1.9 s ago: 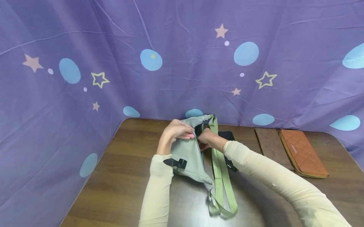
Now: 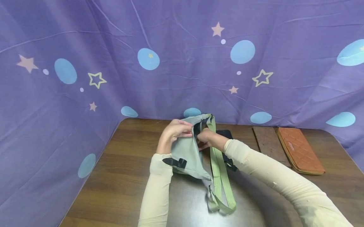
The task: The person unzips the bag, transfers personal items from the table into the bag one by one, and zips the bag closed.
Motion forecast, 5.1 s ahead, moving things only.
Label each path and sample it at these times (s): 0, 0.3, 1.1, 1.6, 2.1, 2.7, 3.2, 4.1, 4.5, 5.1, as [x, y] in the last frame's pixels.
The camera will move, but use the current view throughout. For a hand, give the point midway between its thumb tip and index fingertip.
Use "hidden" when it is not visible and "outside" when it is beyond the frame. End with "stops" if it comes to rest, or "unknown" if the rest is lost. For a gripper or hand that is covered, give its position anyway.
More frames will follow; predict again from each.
black smartphone: [225, 135] [225, 135] [225, 135] [225, 135] [225, 135] [225, 135] [225, 141] [231, 147] [232, 148] [229, 147]
right hand: [194, 139] [195, 137] [192, 141] [197, 135] [210, 129] [221, 134] [218, 137] [222, 142] stops

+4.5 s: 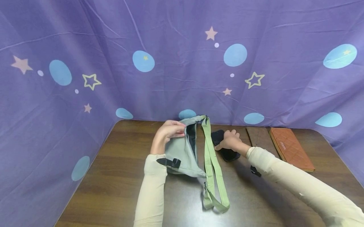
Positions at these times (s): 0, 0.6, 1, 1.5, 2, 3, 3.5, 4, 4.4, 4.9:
right hand: [217, 143] [217, 144] [218, 142] [218, 142] [218, 141] [219, 140] [223, 141] [225, 140] stops

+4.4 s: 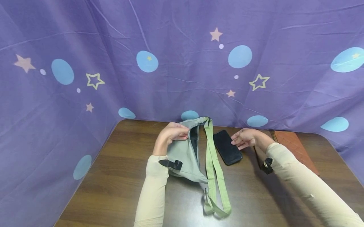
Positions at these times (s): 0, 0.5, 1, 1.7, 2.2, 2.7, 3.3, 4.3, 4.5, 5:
black smartphone: [227, 147] [226, 144] [224, 141] [218, 137] [214, 135] [211, 135] [210, 135] [209, 141] [209, 142] [206, 146]
right hand: [228, 143] [227, 141] [225, 138] [219, 135] [215, 134] [213, 133] [212, 134] [210, 139] [210, 140] [208, 142]

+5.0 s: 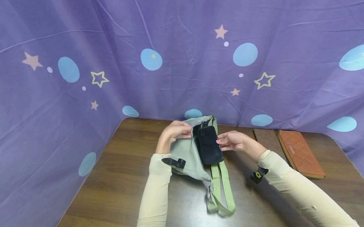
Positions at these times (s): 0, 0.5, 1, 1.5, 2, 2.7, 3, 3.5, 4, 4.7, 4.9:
black smartphone: [210, 145] [207, 146] [206, 147] [203, 149] [203, 149] [202, 149] [201, 148] [200, 147] [198, 147] stops
right hand: [212, 141] [211, 141] [208, 143] [204, 144] [203, 145] [202, 144] [200, 144] [198, 144] [196, 143] [194, 143] [192, 143]

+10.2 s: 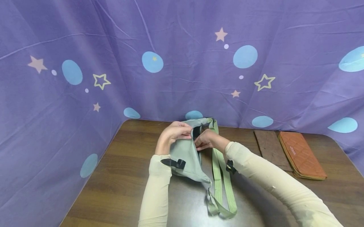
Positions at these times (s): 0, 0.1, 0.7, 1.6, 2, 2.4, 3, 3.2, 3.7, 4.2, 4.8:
right hand: [190, 146] [190, 146] [190, 147] [191, 146] [199, 139] [219, 131] [254, 128] [265, 127] [278, 130] [288, 136] [294, 144]

